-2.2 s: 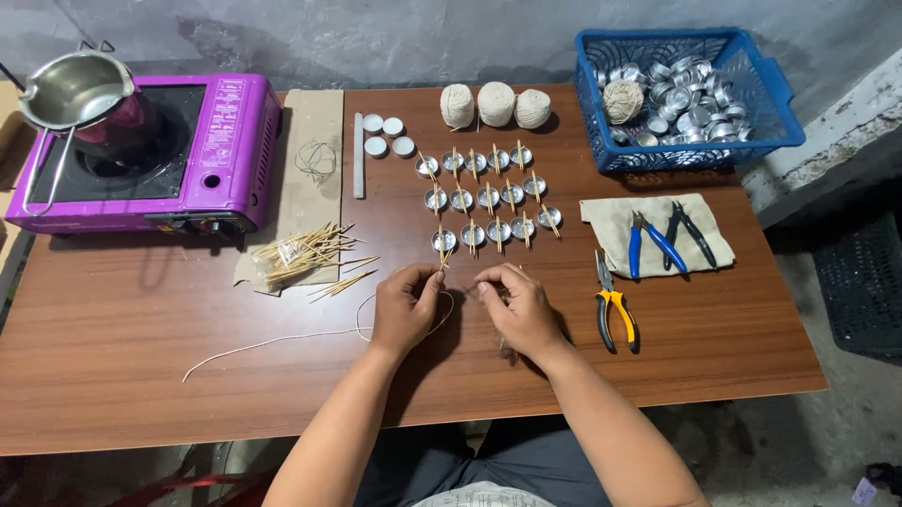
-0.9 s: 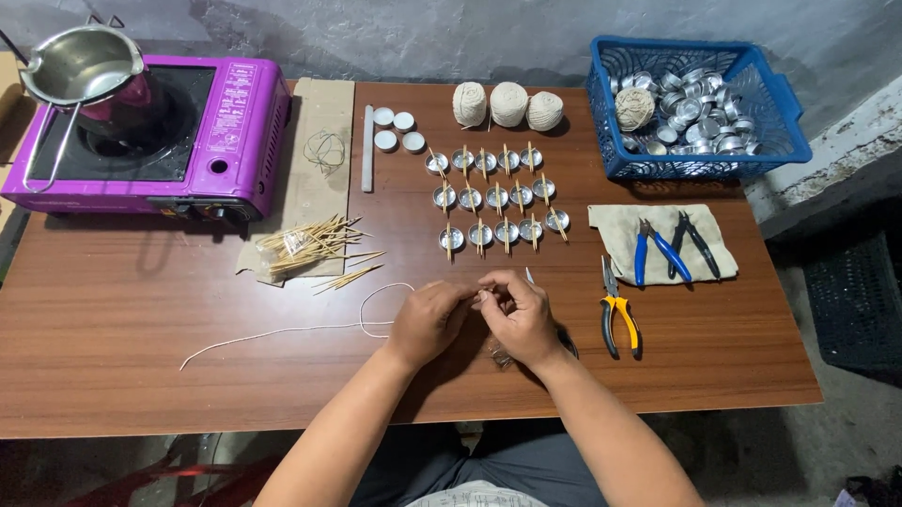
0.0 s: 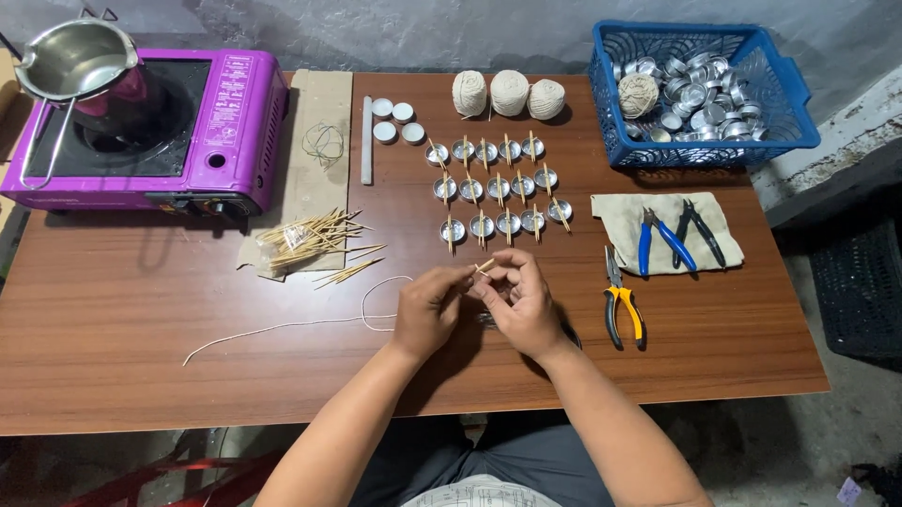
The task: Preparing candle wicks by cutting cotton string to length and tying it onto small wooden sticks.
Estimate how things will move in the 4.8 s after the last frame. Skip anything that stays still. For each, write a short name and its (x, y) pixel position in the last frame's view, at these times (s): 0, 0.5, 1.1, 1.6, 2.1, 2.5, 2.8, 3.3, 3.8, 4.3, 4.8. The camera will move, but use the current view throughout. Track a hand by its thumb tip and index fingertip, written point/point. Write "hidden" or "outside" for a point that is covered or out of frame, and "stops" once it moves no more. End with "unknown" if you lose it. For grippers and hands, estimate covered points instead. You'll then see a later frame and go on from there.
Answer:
small wooden sticks with a short wick: (481, 270) (479, 273) (481, 277) (485, 281) (487, 279) (488, 281) (481, 287) (465, 287) (476, 286) stops
tangle of thin dark wire: (489, 321) (499, 326) (502, 333) (505, 333) (506, 330) (503, 326) (494, 325) hidden hidden hidden hidden
left hand: (461, 282)/(477, 270) (467, 278)/(475, 271) (474, 281)/(478, 273) (475, 282)/(479, 274) (478, 286)/(483, 281) (479, 288)/(481, 283) (467, 279)/(468, 273) (462, 278)/(464, 267) (474, 295)/(487, 294) (481, 293)/(473, 276) (462, 280)/(466, 277)
right hand: (476, 286)/(493, 256) (479, 280)/(476, 271) (480, 281)/(479, 280) (486, 284)/(485, 278) (483, 284)/(481, 277) (482, 286)/(480, 280) (482, 292)/(479, 289) (473, 289)/(469, 288) (482, 286)/(481, 288) (486, 279)/(485, 282) (484, 291)/(482, 292)

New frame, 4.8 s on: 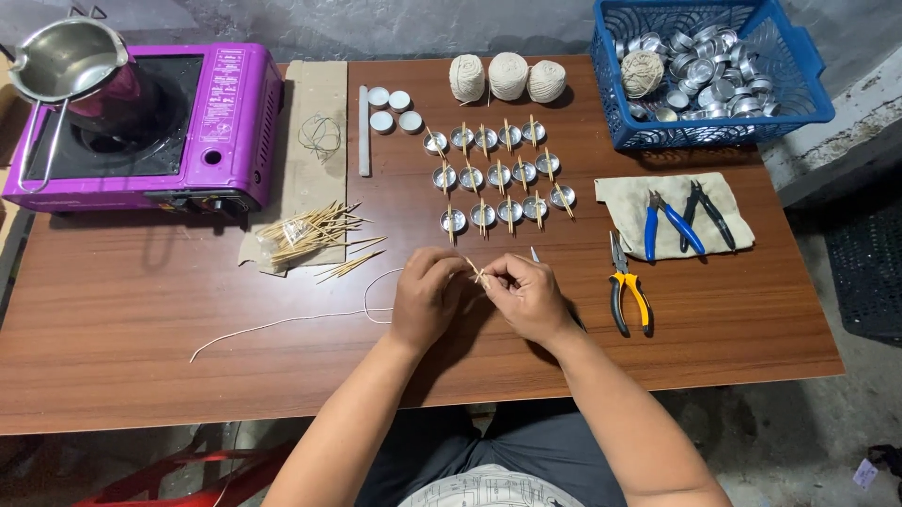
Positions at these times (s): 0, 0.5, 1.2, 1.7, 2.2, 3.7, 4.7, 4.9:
left hand: (463, 271)/(466, 268) (478, 282)/(480, 276) (475, 282)/(468, 268) (461, 272)/(468, 258) (485, 292)/(488, 280) (476, 283)/(471, 267) (480, 296)/(482, 289) (485, 292)/(481, 279)

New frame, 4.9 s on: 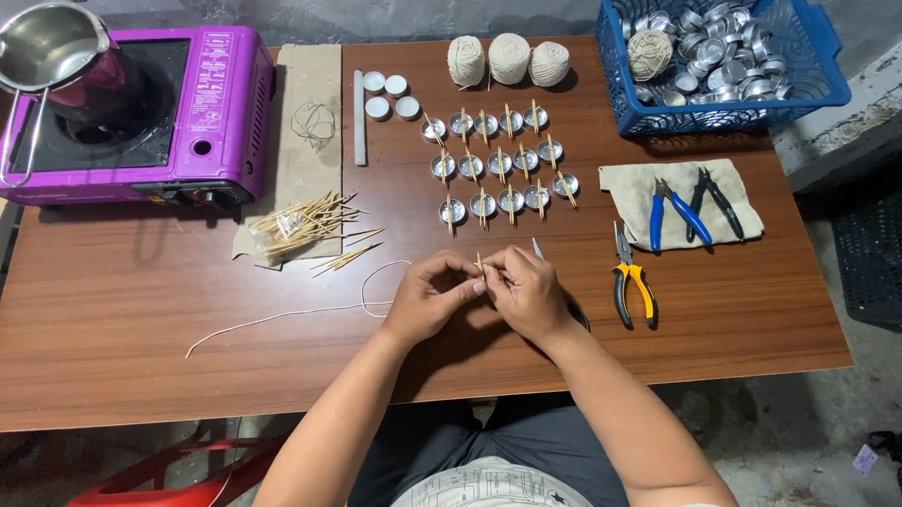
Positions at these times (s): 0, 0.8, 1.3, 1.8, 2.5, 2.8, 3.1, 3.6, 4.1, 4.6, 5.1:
tangle of thin dark wire: hidden (508, 248) (514, 267) (512, 279) (513, 274) hidden hidden hidden hidden (527, 274) (527, 274)
left hand: (485, 285)/(481, 271) (477, 280)/(478, 280) (479, 283)/(478, 285) (480, 284)/(479, 286) (479, 285)/(478, 285) (479, 281)/(479, 283) (481, 288)/(483, 290) (475, 288)/(479, 290) (481, 283)/(483, 280) stops
right hand: (487, 267)/(485, 269) (525, 242)/(524, 241) (540, 240)/(526, 227) (534, 238)/(527, 237) (506, 248)/(505, 239) (489, 262)/(485, 259) (486, 267)/(482, 267) (484, 270)/(480, 274) (485, 266)/(486, 266) (594, 221)/(575, 252) (566, 337)/(570, 297)

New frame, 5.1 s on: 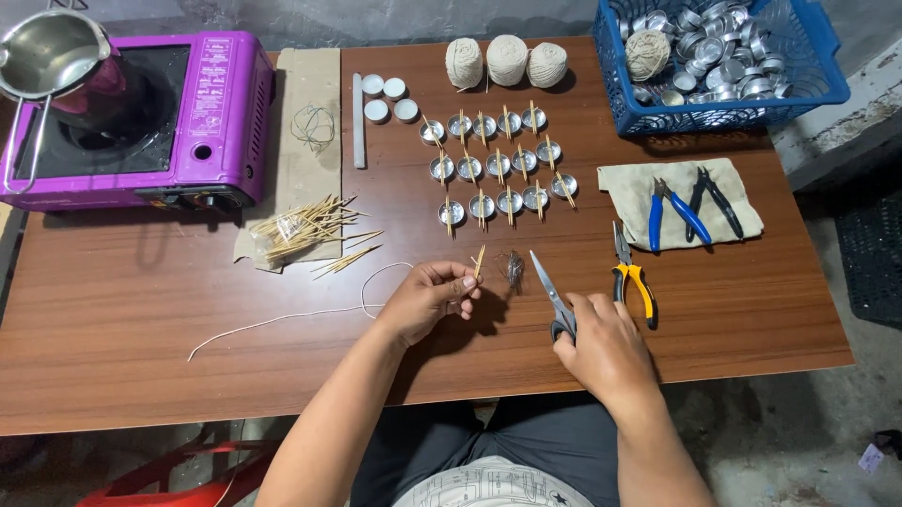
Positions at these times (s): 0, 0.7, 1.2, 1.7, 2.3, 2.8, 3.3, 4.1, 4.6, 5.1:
small wooden sticks with a short wick: (478, 266) (481, 269) (481, 270) (482, 271) (490, 280) (491, 282) (485, 273) (478, 269) (478, 286) (486, 289)
black-handled scissors: (555, 300) (533, 331) (515, 338) (511, 332) (512, 328) (511, 328) (529, 313) (568, 297) (560, 291) (559, 289)
left hand: (475, 280)/(480, 281) (475, 286)/(480, 287) (476, 287)/(482, 287) (480, 283)/(484, 284) (486, 292)/(490, 293) (488, 294)/(490, 297) (482, 286)/(485, 288) (476, 282)/(481, 279) (477, 295)/(480, 289) (485, 303)/(489, 298)
right hand: (566, 337)/(570, 297) (514, 370)/(503, 335) (525, 368)/(497, 365) (509, 354)/(495, 354) (511, 346)/(493, 350) (503, 349)/(494, 354) (514, 334)/(503, 323) (573, 331)/(576, 313) (569, 326)/(569, 311) (501, 308)/(499, 290)

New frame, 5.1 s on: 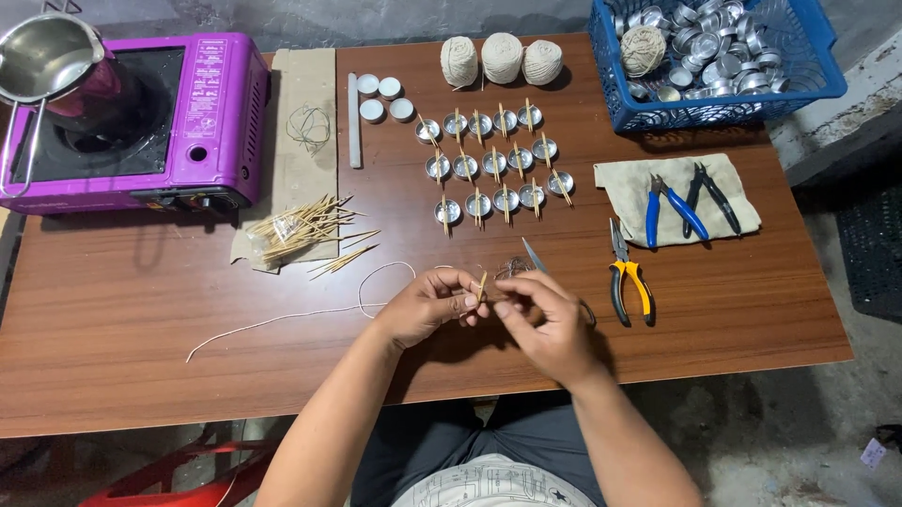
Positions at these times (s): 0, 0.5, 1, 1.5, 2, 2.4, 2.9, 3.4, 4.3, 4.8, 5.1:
small wooden sticks with a short wick: (482, 287) (491, 290) (493, 291) (490, 290) (494, 296) (494, 301) (496, 306) (496, 300) (499, 296) (497, 291) (495, 288)
left hand: (481, 301)/(486, 296) (490, 306)/(491, 303) (491, 309)/(492, 304) (489, 306)/(492, 303) (491, 312)/(492, 310) (489, 314)/(491, 314) (488, 316)/(492, 317) (492, 316)/(496, 314) (492, 312)/(494, 312) (489, 308)/(494, 305) (487, 304)/(492, 300)

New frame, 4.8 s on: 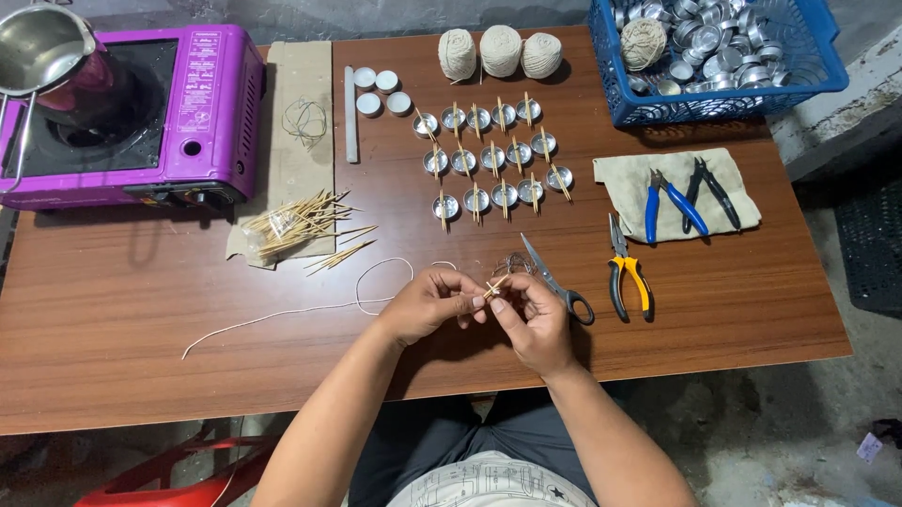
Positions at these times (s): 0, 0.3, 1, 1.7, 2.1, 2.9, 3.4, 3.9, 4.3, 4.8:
right hand: (495, 299)/(491, 282) (496, 291)/(505, 284) (501, 288)/(500, 293) (500, 289)/(501, 294) (503, 290)/(502, 293) (501, 294)/(500, 300) (500, 295)/(497, 300) (500, 296)/(498, 302) (500, 299)/(501, 305) (502, 300)/(501, 309)

